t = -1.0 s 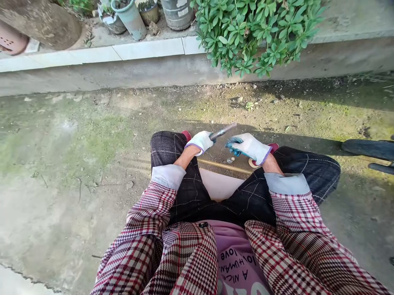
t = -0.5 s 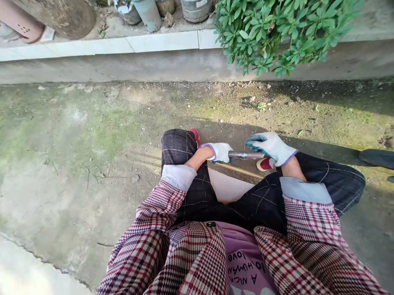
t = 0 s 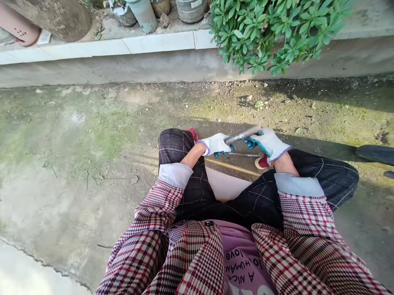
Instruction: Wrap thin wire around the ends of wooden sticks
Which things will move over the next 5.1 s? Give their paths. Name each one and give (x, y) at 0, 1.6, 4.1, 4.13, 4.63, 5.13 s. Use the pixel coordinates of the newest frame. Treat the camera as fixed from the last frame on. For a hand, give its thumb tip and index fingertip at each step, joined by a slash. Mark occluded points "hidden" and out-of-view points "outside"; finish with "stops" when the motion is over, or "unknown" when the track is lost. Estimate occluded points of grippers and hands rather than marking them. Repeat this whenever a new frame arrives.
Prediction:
wooden stick with wire-wrapped end: (236, 138) (230, 148) (227, 133) (227, 136) (236, 155) (233, 131)
left hand: (230, 150)/(234, 147) (220, 147)/(222, 149) (219, 141)/(220, 141) (219, 141)/(220, 141) (223, 159)/(225, 159) (227, 143)/(230, 142)
right hand: (243, 137)/(245, 138) (244, 143)/(243, 145) (236, 146)/(237, 148) (237, 146)/(238, 149) (243, 146)/(242, 149) (236, 139)/(239, 140)

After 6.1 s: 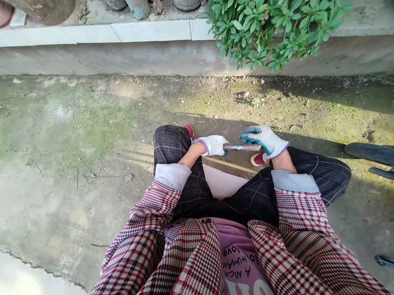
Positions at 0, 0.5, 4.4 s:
wooden stick with wire-wrapped end: (235, 147) hidden (228, 137)
right hand: (241, 138)/(243, 136) (232, 143)/(236, 143) (233, 147)/(234, 148)

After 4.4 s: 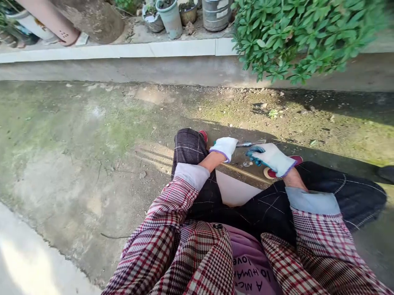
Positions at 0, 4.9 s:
wooden stick with wire-wrapped end: (244, 144) (254, 139)
left hand: (233, 147)/(235, 147) (244, 150)/(249, 149)
right hand: (249, 154)/(249, 155) (260, 141)/(261, 143)

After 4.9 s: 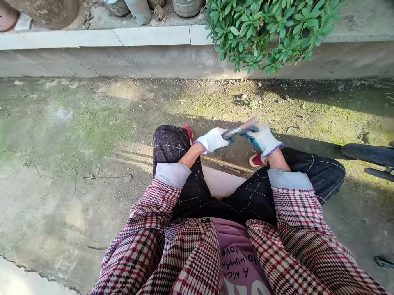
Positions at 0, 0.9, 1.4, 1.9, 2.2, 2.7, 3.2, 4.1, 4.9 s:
wooden stick with wire-wrapped end: (235, 131) (235, 140) (221, 140) (234, 140) (224, 137) (231, 149) (224, 126) (233, 137) (224, 145)
left hand: (226, 143)/(232, 141) (223, 150)/(229, 151) (211, 140)/(214, 140) (225, 144)/(225, 145) (214, 139)/(216, 140) (221, 148)/(223, 150) (218, 134)/(219, 135) (222, 139)/(224, 140) (212, 141)/(217, 141)
right hand: (241, 133)/(242, 135) (242, 134)/(245, 135) (236, 143)/(237, 147) (237, 140)/(237, 143) (231, 148)/(232, 151) (240, 139)/(240, 141) (228, 144)/(230, 147) unknown

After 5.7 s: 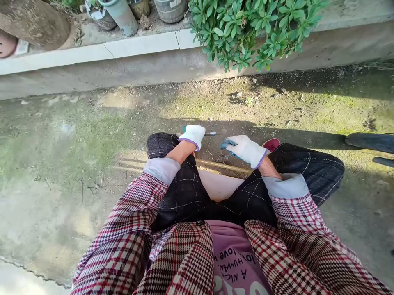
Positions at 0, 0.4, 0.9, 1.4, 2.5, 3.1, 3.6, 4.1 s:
wooden stick with wire-wrapped end: (209, 134) (223, 140) (214, 114) (218, 153) (216, 147) (208, 109) (212, 131) (221, 136)
left hand: (198, 142)/(201, 136) (213, 137)/(221, 134) (208, 123)/(209, 122) (204, 149)/(208, 149) (205, 145)/(208, 146) (212, 124)/(216, 120) (201, 133)/(204, 133) (215, 153)/(222, 152)
right hand: (225, 146)/(226, 150) (235, 135)/(236, 139) (224, 142)/(222, 146) (230, 146)/(231, 151) (233, 139)/(232, 143) (227, 139)/(226, 143) unknown

